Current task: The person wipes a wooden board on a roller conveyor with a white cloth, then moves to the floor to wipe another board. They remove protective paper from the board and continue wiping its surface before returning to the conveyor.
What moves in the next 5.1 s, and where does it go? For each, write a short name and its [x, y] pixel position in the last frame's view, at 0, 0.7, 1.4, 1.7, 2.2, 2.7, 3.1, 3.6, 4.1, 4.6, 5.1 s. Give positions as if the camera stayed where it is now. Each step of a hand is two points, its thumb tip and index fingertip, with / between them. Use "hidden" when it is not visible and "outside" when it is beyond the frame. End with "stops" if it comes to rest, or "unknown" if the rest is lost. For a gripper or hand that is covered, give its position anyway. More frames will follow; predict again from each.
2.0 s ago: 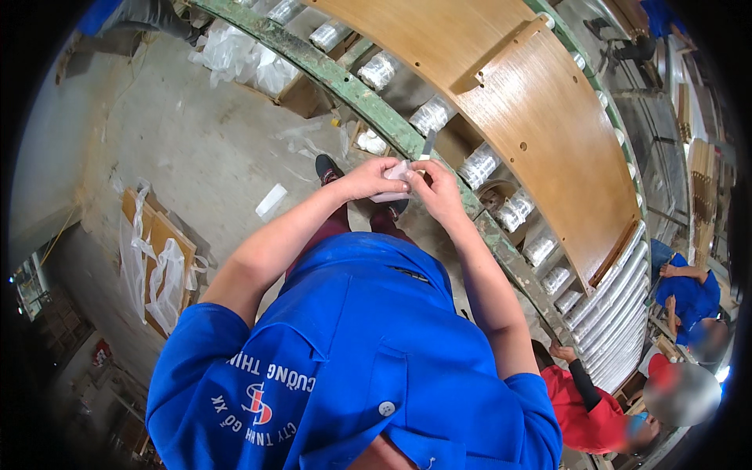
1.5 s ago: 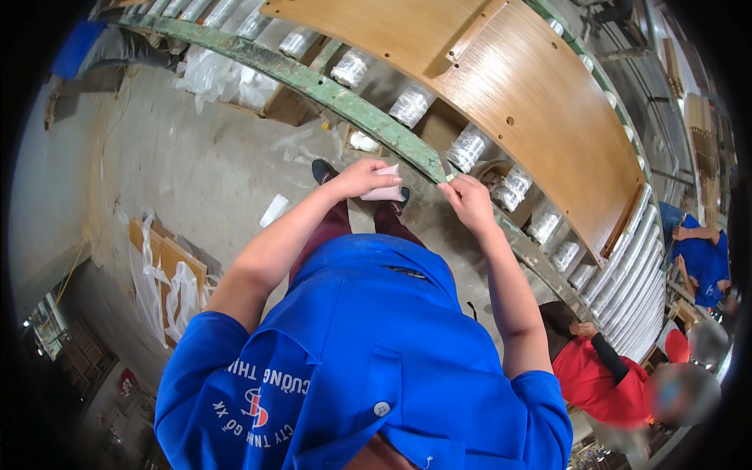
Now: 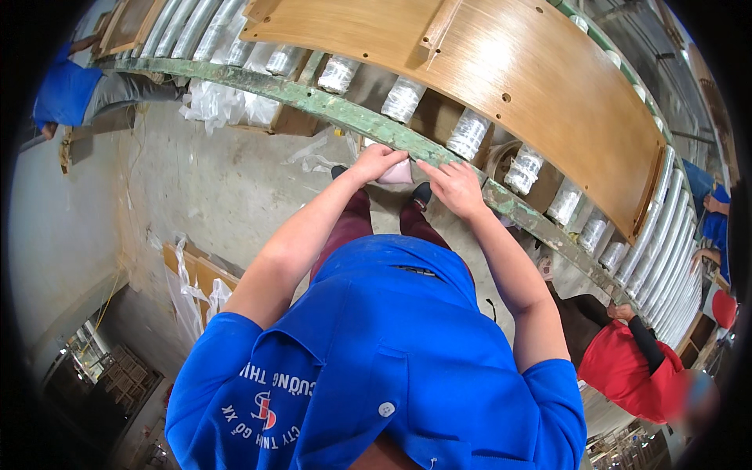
small pink pouch pad: [397, 172] [397, 172] [396, 171] [397, 171] [396, 175] [344, 169] [323, 165] [447, 257] [460, 288] [462, 245] [432, 98]
small scraper blade: hidden hidden hidden hidden hidden [429, 191] [347, 178] hidden hidden hidden hidden
left hand: [407, 153]/[399, 165] [406, 153]/[399, 166] [407, 152]/[402, 164] [406, 153]/[401, 164] [404, 165]/[403, 165] [348, 179]/[352, 162] [330, 168]/[334, 152] [460, 258]/[470, 239] [470, 291]/[468, 284] [309, 143]/[304, 138] [263, 136]/[264, 121]
right hand: [434, 180]/[420, 162] [435, 181]/[421, 161] [434, 180]/[419, 161] [434, 180]/[421, 162] [455, 198]/[449, 179] [433, 189]/[431, 190] [397, 163]/[391, 157] [482, 249]/[461, 222] [481, 286]/[466, 268] [488, 242]/[472, 205] [447, 82]/[426, 61]

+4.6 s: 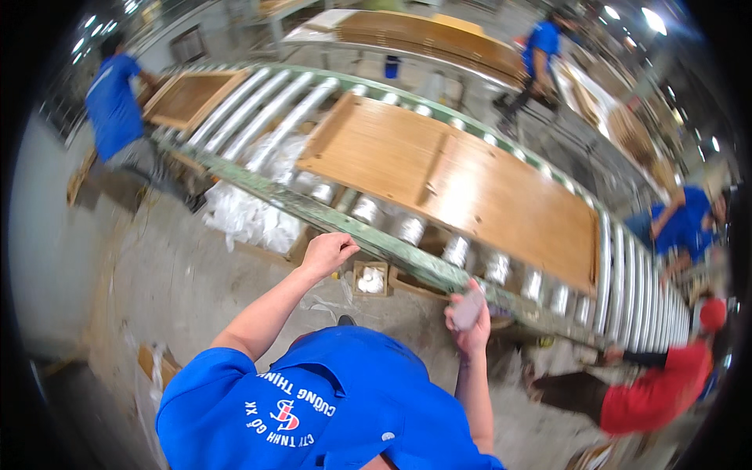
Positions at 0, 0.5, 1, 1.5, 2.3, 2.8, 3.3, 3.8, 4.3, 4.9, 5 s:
small pink pouch pad: [468, 309] [435, 219] [364, 141] [312, 136] [303, 149] [324, 121] [328, 116] [340, 104] [351, 92] stops
left hand: [357, 248]/[350, 247] [300, 251]/[300, 239] [356, 181]/[356, 174] [360, 173]/[359, 161] stops
right hand: [485, 299]/[468, 281] [443, 208]/[429, 197] [366, 124]/[357, 125] [309, 136]/[309, 132] [302, 153]/[300, 148] [321, 126]/[322, 119] [326, 120]/[327, 113] [337, 109]/[339, 101] [348, 96]/[352, 89] [348, 97]/[353, 91] [352, 96]/[358, 89]

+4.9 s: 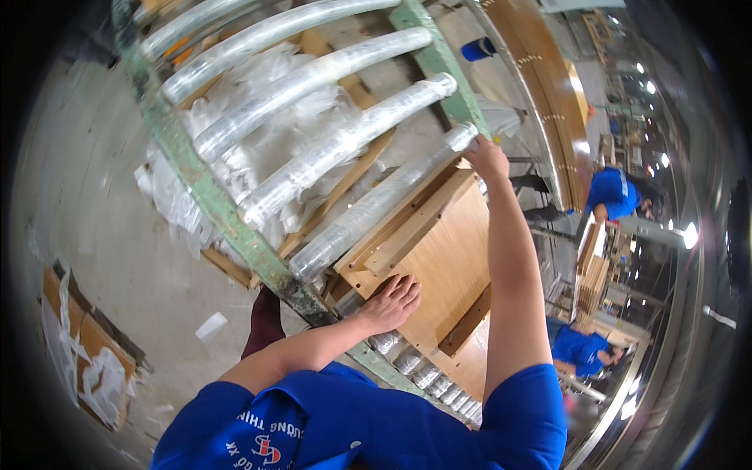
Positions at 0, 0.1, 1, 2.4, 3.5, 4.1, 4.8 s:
small pink pouch pad: [472, 146] [476, 148] [444, 308] [373, 290] [415, 340] [424, 351] [449, 377]
left hand: [410, 309]/[419, 293] [410, 310]/[419, 294] [402, 305]/[415, 288] [218, 302]/[219, 292] [250, 301]/[254, 291] [305, 322]/[309, 315] [386, 330]/[418, 308]
right hand: [464, 151]/[473, 142] [468, 150]/[479, 143] [460, 302]/[442, 297] [366, 292]/[383, 279] [411, 341]/[423, 334] [421, 351]/[432, 346] [447, 377]/[455, 375]

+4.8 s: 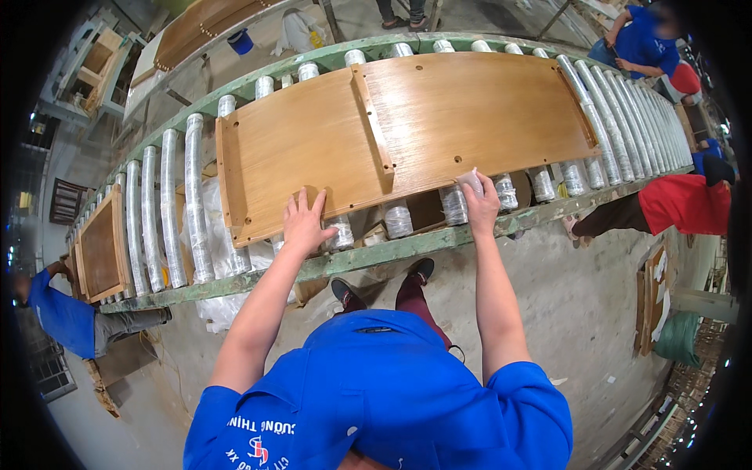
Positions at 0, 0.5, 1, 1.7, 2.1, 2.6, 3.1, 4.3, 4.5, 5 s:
small pink pouch pad: [470, 182] [482, 179] [530, 172] [556, 166] [576, 164] [598, 161] [599, 160] [600, 231] [596, 261] [572, 342]
long wooden board with cleats: [405, 123] [405, 123] [405, 123] [405, 123] [405, 123] [405, 123] [405, 123] [506, 113] [528, 105] [600, 118]
left hand: [333, 230]/[322, 190] [338, 223]/[332, 178] [338, 221]/[331, 171] [332, 223]/[325, 173] [332, 223]/[326, 173] [334, 224]/[326, 171] [336, 224]/[324, 171] [496, 186]/[489, 159] [541, 169]/[534, 145] [465, 303]/[461, 296]
right hand: [465, 184]/[475, 172] [478, 181]/[486, 171] [525, 172]/[534, 164] [554, 165]/[561, 160] [573, 163]/[580, 158] [596, 158]/[602, 157] [598, 158]/[604, 157] [610, 234]/[604, 220] [604, 262]/[604, 247] [584, 343]/[587, 327]

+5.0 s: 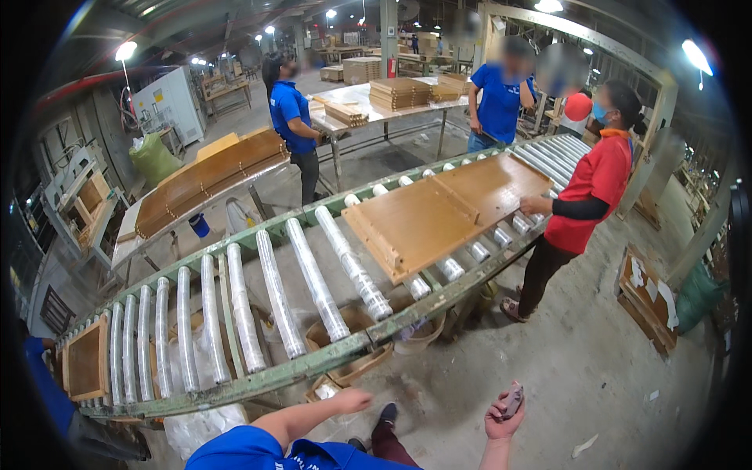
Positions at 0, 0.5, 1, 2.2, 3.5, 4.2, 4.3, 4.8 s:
small pink pouch pad: [512, 402] [587, 431] [632, 447] [701, 364] [701, 303] [669, 314] stops
left hand: [376, 406]/[372, 402] [376, 452]/[375, 443] [488, 429]/[481, 430] [630, 344]/[625, 343] [662, 313]/[659, 311] [634, 281]/[629, 275] [632, 281]/[627, 276] [649, 294]/[647, 292]
right hand: [527, 396]/[522, 381] [598, 426]/[596, 414] [637, 446]/[641, 434] [705, 366]/[704, 355] [702, 302]/[699, 297] [671, 312]/[667, 308] stops

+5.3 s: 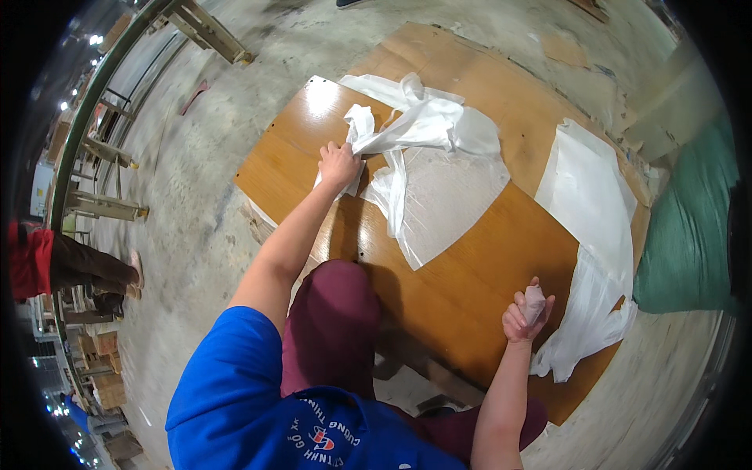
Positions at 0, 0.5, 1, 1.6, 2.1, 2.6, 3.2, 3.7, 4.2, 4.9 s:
small pink pouch pad: [533, 303] [528, 303] [528, 303] [534, 309] [528, 299] [603, 394] [606, 421] stops
crumpled white wrapping sheet: [382, 141] [442, 154] [436, 157] [453, 194] [420, 184] [544, 322] [545, 342] [547, 339] [537, 246] [526, 313]
thin square white sheet: [447, 202] [447, 202] [447, 202] [447, 202] [435, 218] hidden hidden hidden hidden hidden
long white wrapping sheet: [590, 308] [590, 308] [590, 308] [590, 308] [590, 308] [603, 323] [606, 340] [612, 343] [609, 371] [609, 369]
left hand: [357, 157]/[341, 146] [423, 154]/[401, 130] [437, 144]/[421, 139] [502, 222]/[506, 199] [430, 206]/[420, 186] [527, 367]/[567, 340] [545, 366]/[566, 355] [567, 351]/[579, 341] [528, 282]/[525, 245] [531, 362]/[543, 344]
right hand: [552, 292]/[533, 272] [550, 295]/[532, 274] [551, 296]/[533, 276] [553, 302]/[536, 282] [549, 289]/[531, 271] [618, 393]/[624, 369] [614, 425]/[627, 406] stops

